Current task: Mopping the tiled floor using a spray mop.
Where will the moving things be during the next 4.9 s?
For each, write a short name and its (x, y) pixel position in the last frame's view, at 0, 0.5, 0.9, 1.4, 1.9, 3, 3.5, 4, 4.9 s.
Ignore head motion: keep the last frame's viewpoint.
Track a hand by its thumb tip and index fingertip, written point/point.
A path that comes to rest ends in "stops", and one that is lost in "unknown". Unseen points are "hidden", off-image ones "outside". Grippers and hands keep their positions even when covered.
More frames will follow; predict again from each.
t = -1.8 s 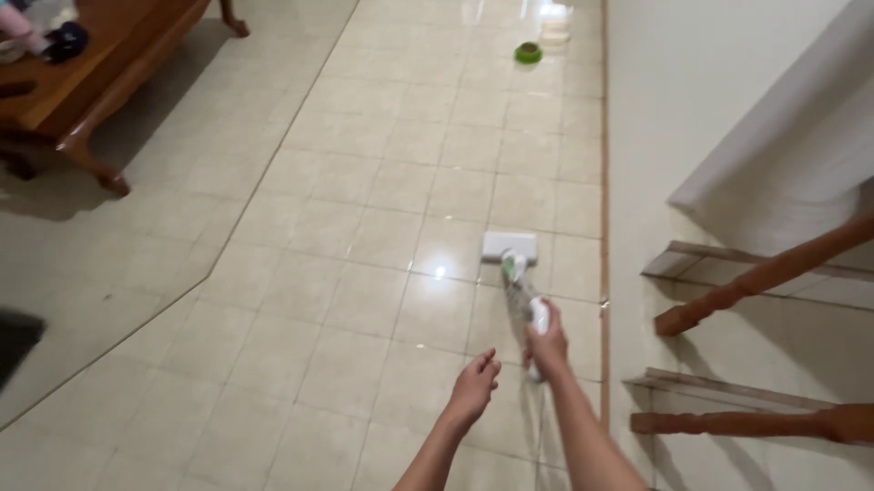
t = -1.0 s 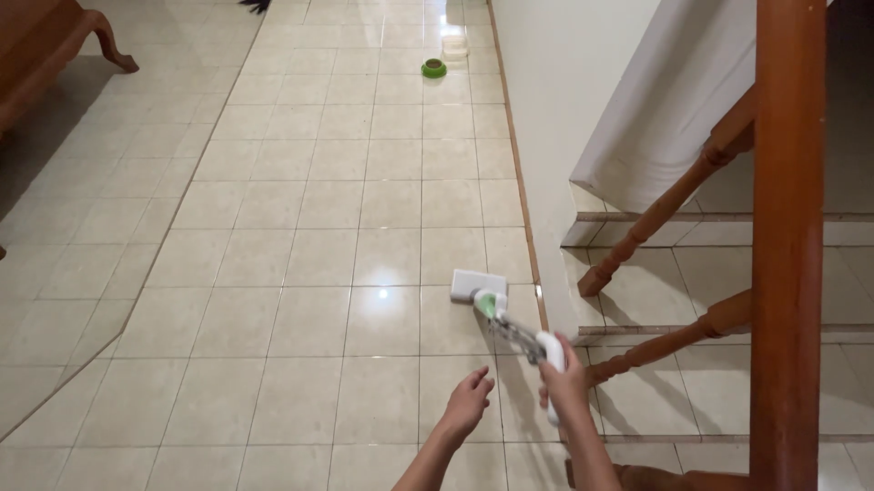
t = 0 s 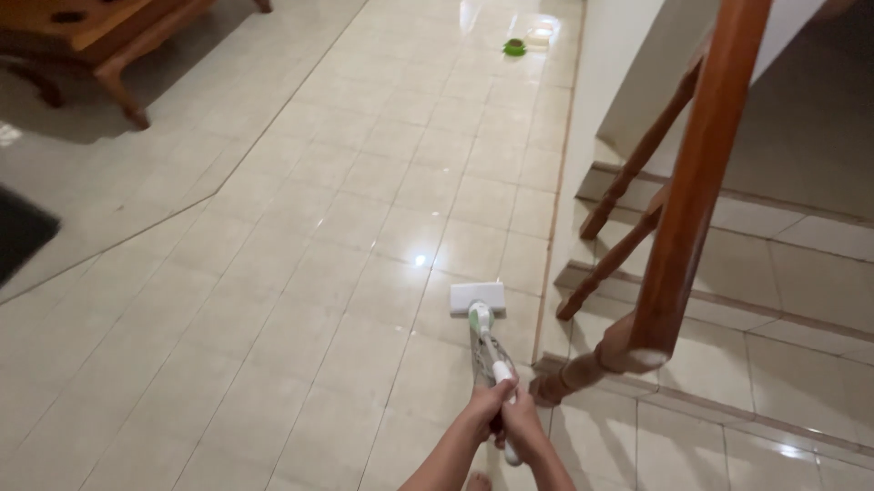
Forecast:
white and green spray mop: (483, 333) outside outside (360, 422) (365, 265) (398, 38) outside outside outside
left hand: (513, 375)/(515, 399) outside outside outside/(394, 466) (383, 309)/(383, 296) (383, 45)/(385, 46) outside outside outside
right hand: (501, 398)/(496, 392) outside outside (398, 488)/(396, 456) (384, 302)/(385, 290) (412, 64)/(424, 53) (429, 3)/outside outside outside

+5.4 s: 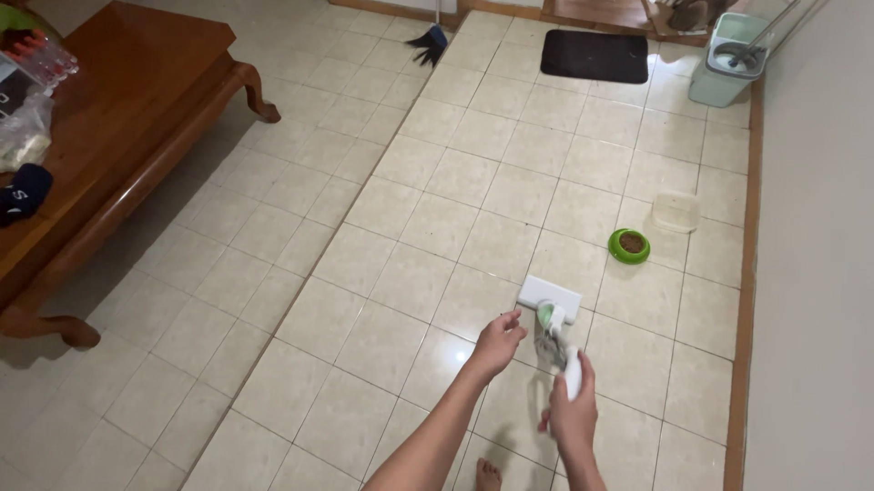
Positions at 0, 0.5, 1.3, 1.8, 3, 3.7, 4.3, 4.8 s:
white and green spray mop: (553, 331) (565, 274) (520, 305) (582, 233) (603, 62) outside (538, 36) outside
left hand: (524, 330)/(517, 312) (511, 321)/(505, 303) (479, 310)/(482, 297) (562, 262)/(562, 255) (627, 110)/(618, 117) (595, 29)/(584, 26) (542, 61)/(539, 64) (522, 25)/(517, 34)
right hand: (559, 377)/(581, 353) (586, 282)/(607, 259) (523, 397)/(561, 372) (585, 306)/(603, 293) (617, 100)/(618, 92) (584, 28)/(585, 34) (535, 65)/(532, 70) (545, 2)/outside

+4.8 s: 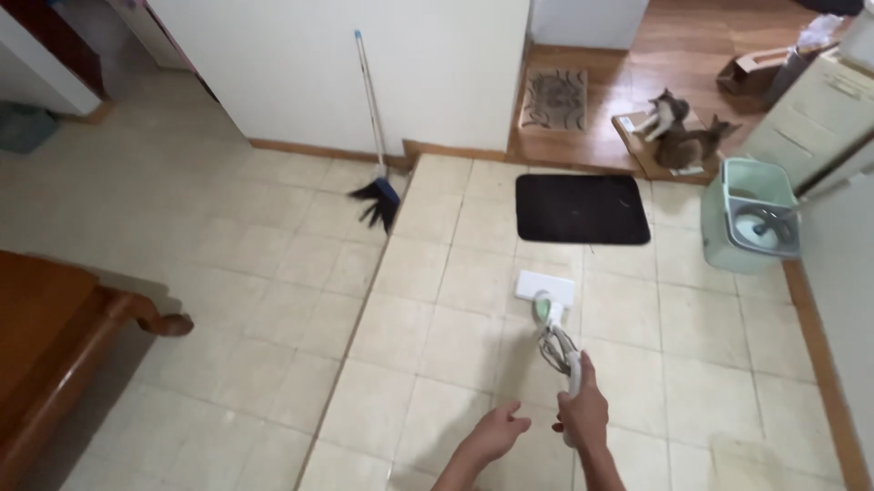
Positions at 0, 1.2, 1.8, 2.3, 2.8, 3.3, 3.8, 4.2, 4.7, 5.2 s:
white and green spray mop: (552, 325) (408, 390) (411, 256) (317, 332) (270, 340) (308, 235) (250, 317) (181, 463) outside outside
left hand: (524, 415)/(513, 398) (392, 427)/(396, 407) (364, 334)/(366, 322) (309, 372)/(316, 355) (282, 382)/(293, 366) (274, 310)/(281, 299) (219, 391)/(232, 374) outside outside outside
right hand: (563, 391)/(593, 352) (404, 480)/(436, 438) (407, 299)/(430, 279) (312, 392)/(345, 363) (251, 415)/(291, 380) (299, 280)/(326, 258) (230, 390)/(277, 357) outside outside outside

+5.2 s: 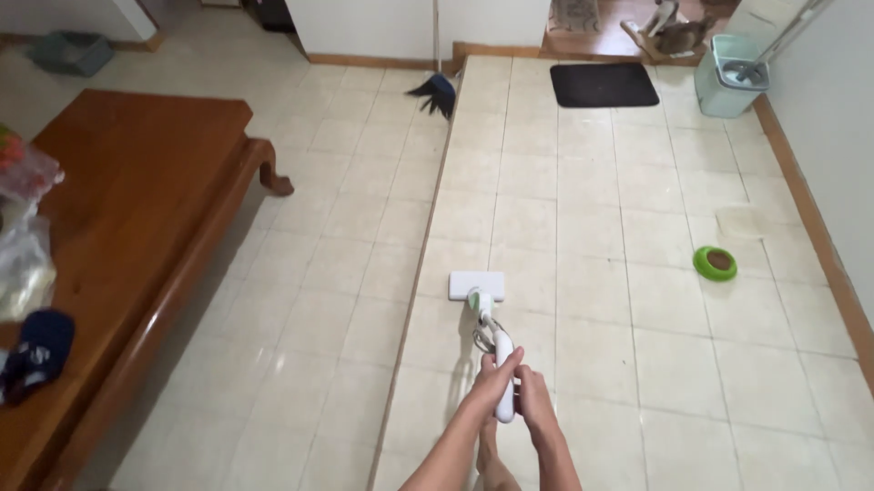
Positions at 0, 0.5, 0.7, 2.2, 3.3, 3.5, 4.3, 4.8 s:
white and green spray mop: (485, 318) outside outside outside (549, 198) (561, 143) (576, 17) (611, 28)
left hand: (519, 352)/(504, 358) outside outside outside (520, 212)/(519, 202) (526, 184)/(524, 178) (563, 62)/(562, 63) (596, 35)/(596, 38)
right hand: (522, 360)/(504, 366) outside outside outside (560, 240)/(560, 254) (572, 180)/(571, 194) (572, 38)/(574, 46) (626, 52)/(625, 61)

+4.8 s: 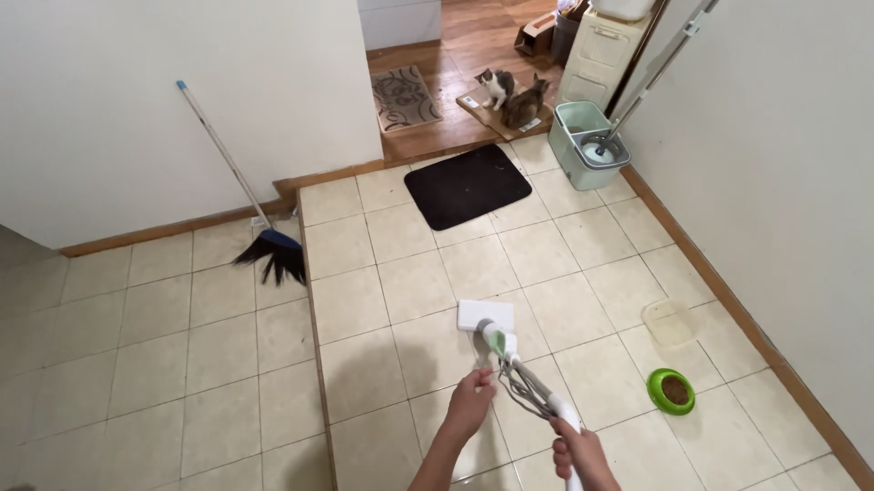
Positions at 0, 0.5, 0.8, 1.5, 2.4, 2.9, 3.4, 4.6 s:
white and green spray mop: (507, 356) (521, 250) (548, 237) (591, 234) (556, 249) (470, 204) hidden (336, 90)
left hand: (492, 387)/(489, 371) (506, 324)/(498, 314) (548, 282)/(537, 273) (587, 270)/(574, 262) (553, 272)/(540, 265) (467, 250)/(458, 244) (410, 206)/(406, 204) (362, 79)/(332, 93)
right hand: (553, 420)/(557, 433) (533, 295)/(536, 302) (584, 272)/(590, 279) (623, 272)/(625, 286) (601, 279)/(601, 301) (495, 229)/(501, 252) unknown

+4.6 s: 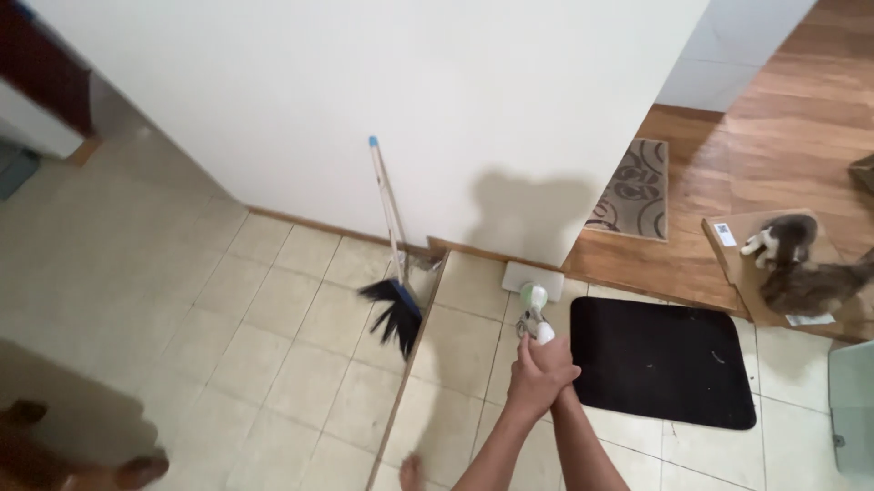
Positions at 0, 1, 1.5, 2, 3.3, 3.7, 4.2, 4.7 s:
white and green spray mop: (534, 310) (474, 303) (426, 316) (438, 282) (428, 414) outside outside outside
left hand: (580, 368)/(523, 332) (491, 359)/(464, 325) (442, 370)/(412, 333) (466, 326)/(447, 300) outside/(433, 477) outside outside outside
right hand: (525, 334)/(538, 348) (501, 293)/(519, 309) (445, 320)/(460, 333) (453, 307)/(461, 329) (441, 465)/(456, 479) outside outside outside

